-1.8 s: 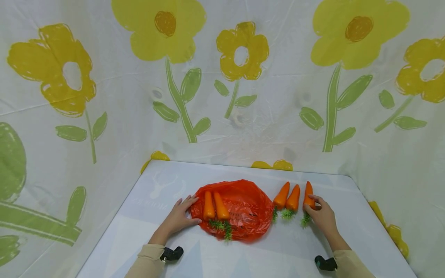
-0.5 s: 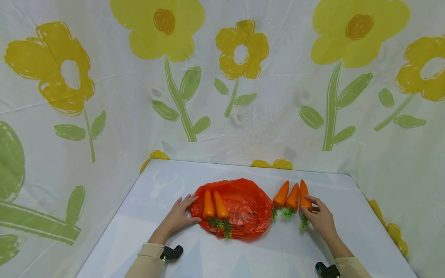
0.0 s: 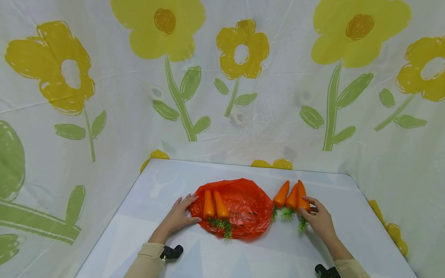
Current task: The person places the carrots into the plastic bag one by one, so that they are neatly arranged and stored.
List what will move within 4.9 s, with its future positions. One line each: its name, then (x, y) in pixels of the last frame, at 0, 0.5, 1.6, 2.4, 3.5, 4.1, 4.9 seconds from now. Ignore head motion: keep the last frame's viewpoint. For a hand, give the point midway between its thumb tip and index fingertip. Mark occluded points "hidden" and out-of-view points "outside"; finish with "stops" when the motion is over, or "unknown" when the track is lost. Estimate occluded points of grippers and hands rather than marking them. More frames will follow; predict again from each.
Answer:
orange toy carrot: (302, 198) (299, 198) (293, 196) (288, 196) (279, 197) (272, 198) (265, 200)
right hand: (300, 203) (298, 203) (292, 203) (287, 203) (279, 206) (272, 208) (265, 209)

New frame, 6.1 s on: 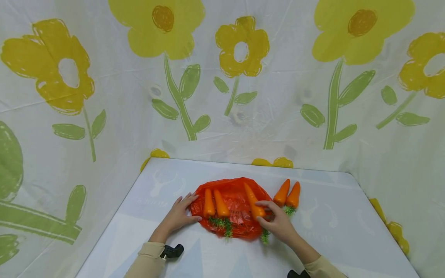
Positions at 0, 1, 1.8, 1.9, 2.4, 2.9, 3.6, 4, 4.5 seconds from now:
orange toy carrot: (254, 202) (244, 204) (236, 203) stops
right hand: (254, 212) (243, 213) (235, 210) (235, 210) (230, 209) (227, 210) (230, 208) (232, 208) (236, 208)

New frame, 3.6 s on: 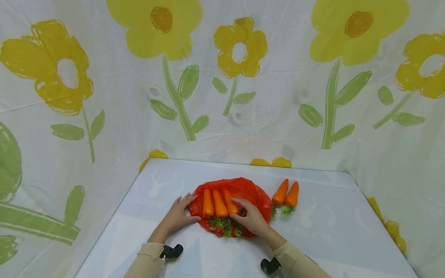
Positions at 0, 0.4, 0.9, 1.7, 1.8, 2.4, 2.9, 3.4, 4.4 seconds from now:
right hand: (229, 208) (231, 208) (235, 208) (241, 208) (242, 208) (249, 208) (255, 207) (261, 206) (270, 205)

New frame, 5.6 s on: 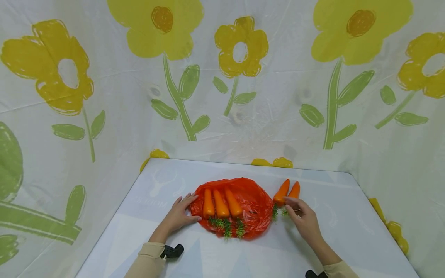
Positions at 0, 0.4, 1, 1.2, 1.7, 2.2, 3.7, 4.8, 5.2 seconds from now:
right hand: (285, 203) (291, 203) (294, 200) (294, 199) (294, 199) (292, 197) (293, 202) stops

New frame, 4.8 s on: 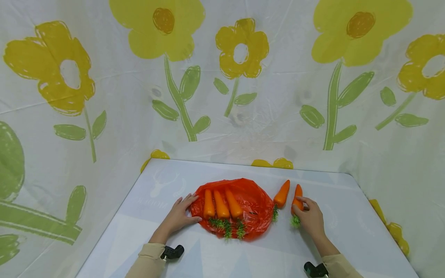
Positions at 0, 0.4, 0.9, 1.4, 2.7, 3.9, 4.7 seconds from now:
orange toy carrot: (298, 199) (297, 199) (297, 199) (295, 198) (288, 199) (282, 197) (276, 197)
right hand: (295, 203) (295, 203) (295, 202) (293, 202) (286, 202) (281, 203) (274, 204)

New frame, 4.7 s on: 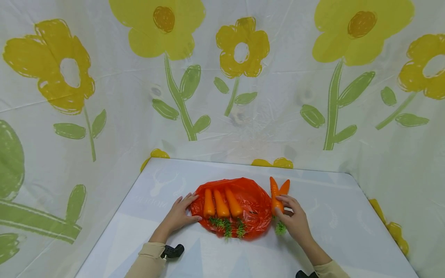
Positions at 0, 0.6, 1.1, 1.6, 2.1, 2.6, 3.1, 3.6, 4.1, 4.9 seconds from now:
orange toy carrot: (276, 197) (273, 197) (269, 197) (267, 197) (263, 197) (259, 199) (255, 201) (251, 203) (247, 203) (242, 203)
right hand: (274, 203) (271, 204) (268, 204) (265, 205) (262, 205) (258, 208) (254, 209) (250, 210) (245, 210) (240, 209)

